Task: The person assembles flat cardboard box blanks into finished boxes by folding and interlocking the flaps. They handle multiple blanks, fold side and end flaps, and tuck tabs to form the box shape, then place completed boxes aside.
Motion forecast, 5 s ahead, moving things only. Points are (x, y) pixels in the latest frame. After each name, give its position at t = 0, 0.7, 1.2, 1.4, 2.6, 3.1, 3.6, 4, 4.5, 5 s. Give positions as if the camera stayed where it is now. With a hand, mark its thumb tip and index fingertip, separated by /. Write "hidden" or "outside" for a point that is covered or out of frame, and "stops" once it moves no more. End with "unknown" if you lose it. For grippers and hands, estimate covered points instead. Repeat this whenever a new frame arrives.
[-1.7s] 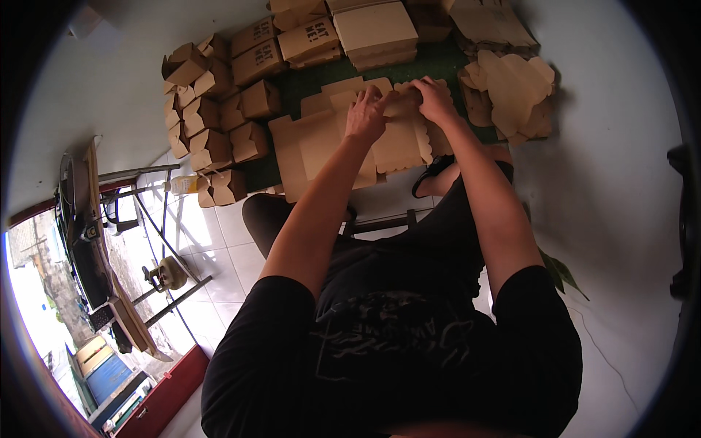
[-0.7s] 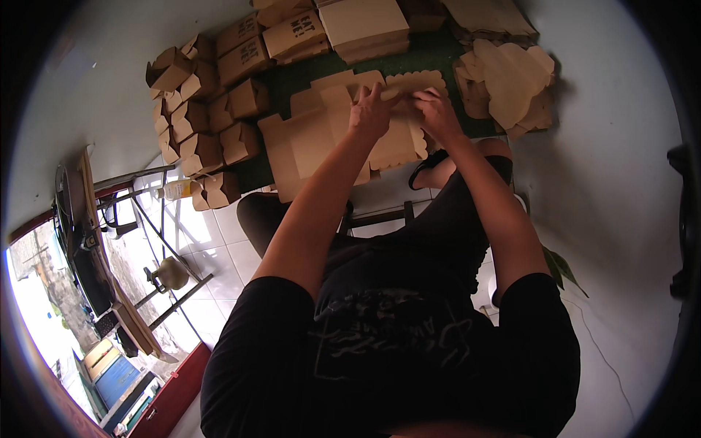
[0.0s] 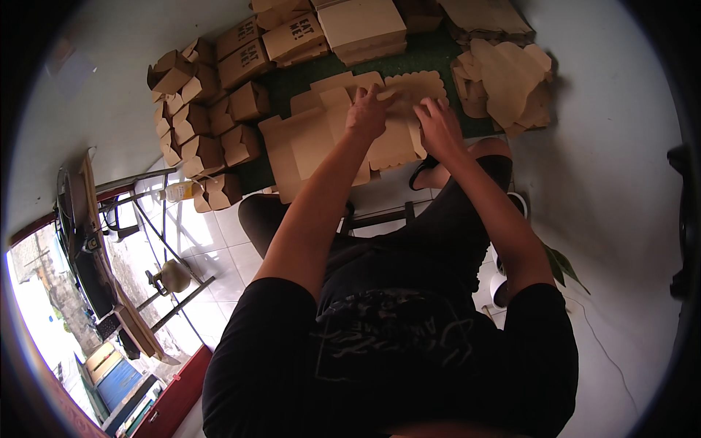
brown cardboard box blank with scalloped edges: (341, 137) (341, 136) (342, 136) (342, 136) (342, 136) (342, 134) (341, 133) (345, 135) (343, 153) (342, 154)
left hand: (375, 120)/(401, 94) (405, 151)/(412, 131) (408, 155)/(411, 135) (411, 155)/(411, 133) (409, 148)/(408, 132) (382, 140)/(383, 127) (373, 140)/(370, 116) (380, 83)/(380, 71) (375, 90)/(376, 86) (370, 100)/(371, 93)
right hand: (428, 128)/(417, 114) (428, 155)/(422, 149) (427, 149)/(424, 143) (422, 144)/(423, 137) (425, 135)/(425, 123) (423, 117)/(423, 107) (400, 94)/(402, 86) (400, 91)/(401, 83) (398, 101)/(396, 91) (387, 105)/(386, 94)

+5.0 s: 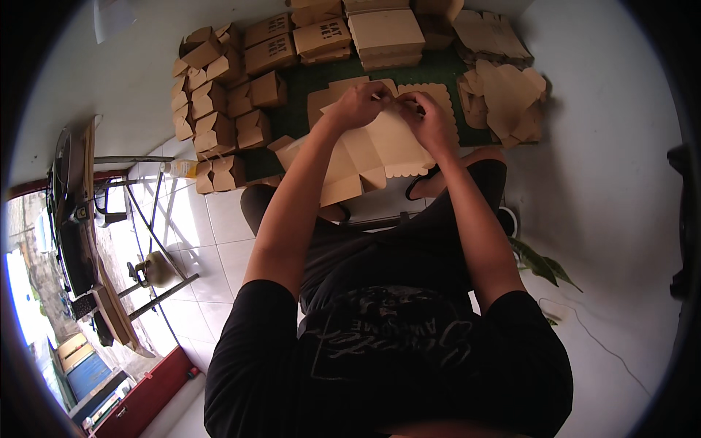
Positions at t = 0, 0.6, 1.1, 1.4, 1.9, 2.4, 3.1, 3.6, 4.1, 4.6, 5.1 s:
brown cardboard box blank with scalloped edges: (354, 148) (368, 160) (366, 163) (366, 163) (371, 165) (374, 167) (375, 163) (380, 156) (398, 150) stops
left hand: (386, 100)/(387, 96) (394, 114)/(398, 101) (395, 117)/(395, 107) (393, 115)/(394, 105) (388, 116)/(392, 109) (383, 116)/(386, 109) (381, 118)/(383, 112) (391, 116)/(395, 107) (402, 105)/(404, 88) stops
right hand: (401, 107)/(401, 97) (409, 113)/(408, 108) (407, 117)/(403, 111) (406, 121)/(403, 112) (405, 124)/(402, 114) (403, 128)/(402, 115) (415, 114)/(414, 107) (423, 105)/(429, 93) (437, 89)/(436, 83) (436, 83)/(432, 75) (425, 85)/(426, 77)

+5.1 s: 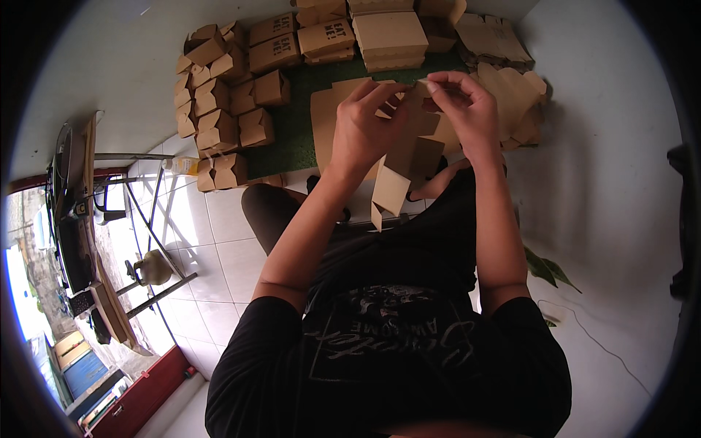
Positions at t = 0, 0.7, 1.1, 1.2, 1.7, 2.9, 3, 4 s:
left hand: (403, 105)/(406, 87) (404, 107)/(400, 96) (401, 109)/(397, 98) (400, 109)/(396, 98) (398, 109)/(396, 95) (397, 111)/(395, 96) (397, 111)/(395, 97) (395, 109)/(390, 102)
right hand: (429, 86)/(429, 78) (418, 101)/(418, 86) (415, 104)/(415, 89) (414, 106)/(415, 90) (413, 109)/(417, 91) (416, 111)/(420, 94) (416, 111)/(420, 94) (410, 112)/(422, 92)

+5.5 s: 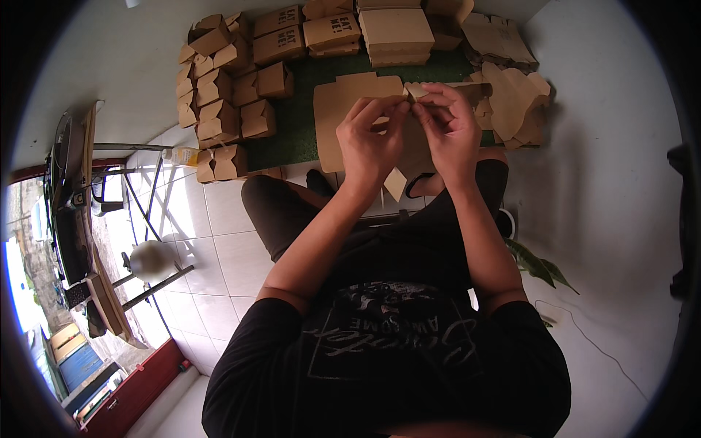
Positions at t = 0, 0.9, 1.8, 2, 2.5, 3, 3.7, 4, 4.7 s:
left hand: (404, 105)/(401, 98) (401, 108)/(399, 100) (401, 117)/(397, 99) (398, 117)/(396, 100) (395, 110)/(397, 95) (407, 105)/(418, 89) (417, 113)/(420, 95) (416, 111)/(419, 96) (402, 91)/(407, 81)
right hand: (416, 106)/(424, 86) (412, 107)/(419, 83) (411, 109)/(419, 83) (410, 110)/(415, 85) (425, 107)/(419, 92) (437, 97)/(434, 85) (440, 98)/(430, 85) (439, 101)/(429, 87) (434, 84)/(430, 73)

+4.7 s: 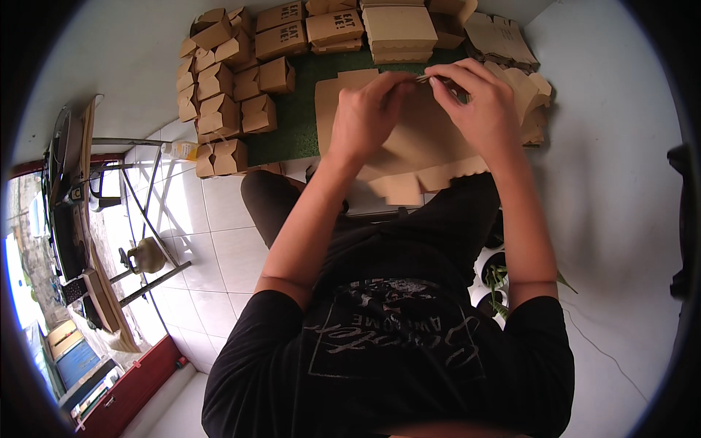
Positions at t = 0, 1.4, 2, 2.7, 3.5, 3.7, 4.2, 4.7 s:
brown cardboard box blank with scalloped edges: (414, 139) (348, 138) stops
left hand: (406, 88)/(411, 78) (403, 117)/(405, 112) stops
right hand: (438, 81)/(434, 71) (414, 119)/(416, 116) stops

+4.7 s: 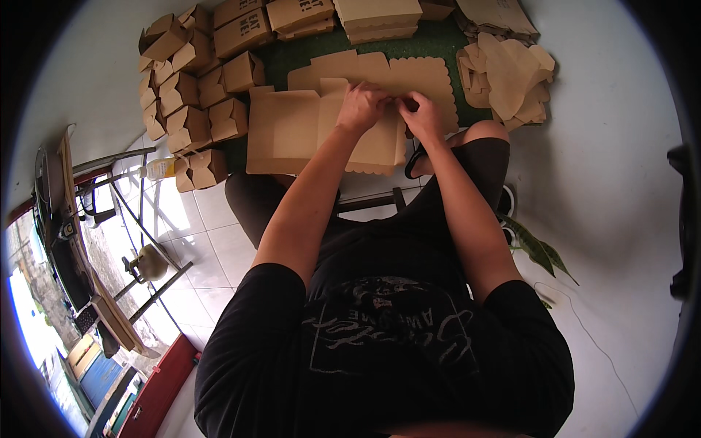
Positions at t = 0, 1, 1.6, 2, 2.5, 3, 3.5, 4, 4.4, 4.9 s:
left hand: (386, 100)/(391, 96) (384, 102)/(390, 98) (386, 104)/(391, 99) (386, 104)/(390, 100) (391, 107)/(392, 102) (392, 105)/(392, 99) (390, 104)/(392, 97) (387, 126)/(384, 120) (389, 138)/(389, 126) (378, 177)/(383, 158)
right hand: (397, 101)/(400, 97) (394, 103)/(398, 93) (396, 106)/(398, 93) (398, 108)/(399, 94) (399, 107)/(403, 93) (398, 108)/(402, 95) (404, 103)/(407, 93) (401, 111)/(403, 113) (396, 116)/(403, 111) (412, 164)/(399, 146)

